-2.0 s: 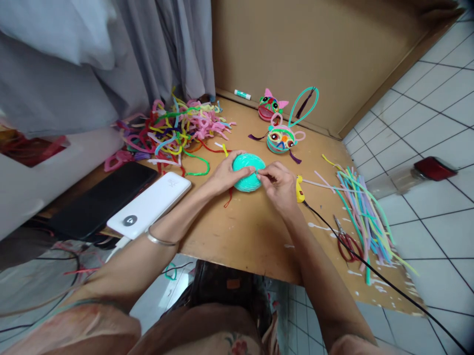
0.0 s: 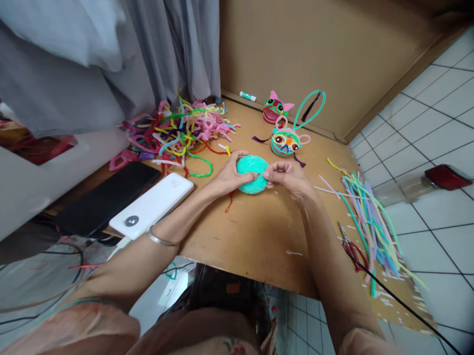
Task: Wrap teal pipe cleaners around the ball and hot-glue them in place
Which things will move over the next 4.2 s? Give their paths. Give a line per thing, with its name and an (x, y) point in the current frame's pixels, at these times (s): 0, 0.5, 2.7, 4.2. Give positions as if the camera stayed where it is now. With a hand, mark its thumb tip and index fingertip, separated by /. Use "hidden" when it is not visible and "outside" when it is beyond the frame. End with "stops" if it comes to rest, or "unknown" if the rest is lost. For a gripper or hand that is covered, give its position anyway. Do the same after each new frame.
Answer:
left hand: (257, 176)/(247, 156) (256, 177)/(247, 156) (257, 183)/(256, 161) (256, 183)/(257, 159)

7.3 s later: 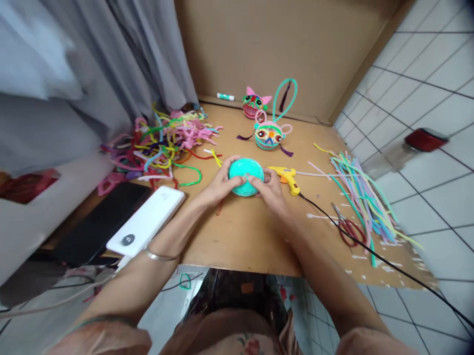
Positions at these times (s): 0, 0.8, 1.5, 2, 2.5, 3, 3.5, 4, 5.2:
right hand: (248, 176)/(259, 172) (249, 176)/(260, 171) (249, 177)/(260, 171) (247, 176)/(258, 172) (259, 174)/(262, 174) (253, 176)/(249, 178) (253, 177)/(247, 178) (251, 174)/(247, 179) (250, 176)/(257, 176)

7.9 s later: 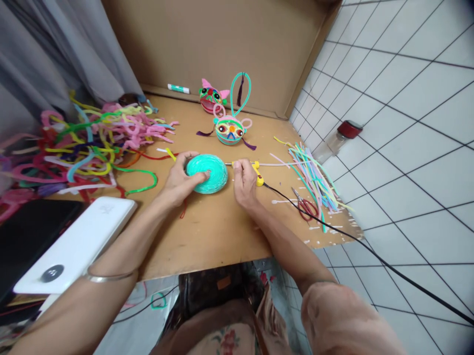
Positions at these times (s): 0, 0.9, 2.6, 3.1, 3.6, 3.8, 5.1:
right hand: (236, 163)/(232, 171) (309, 180)/(314, 179) unknown

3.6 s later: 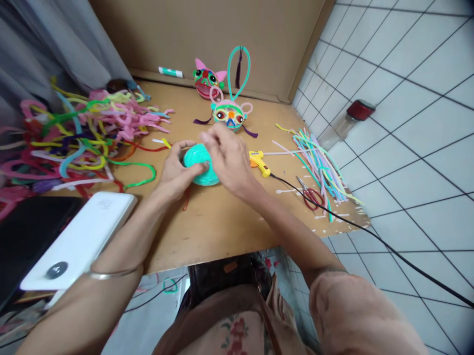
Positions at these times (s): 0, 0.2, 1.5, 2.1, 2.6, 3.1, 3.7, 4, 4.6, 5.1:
right hand: (201, 134)/(205, 147) (231, 148)/(232, 145) (219, 168)/(225, 171) (228, 163)/(230, 166) unknown

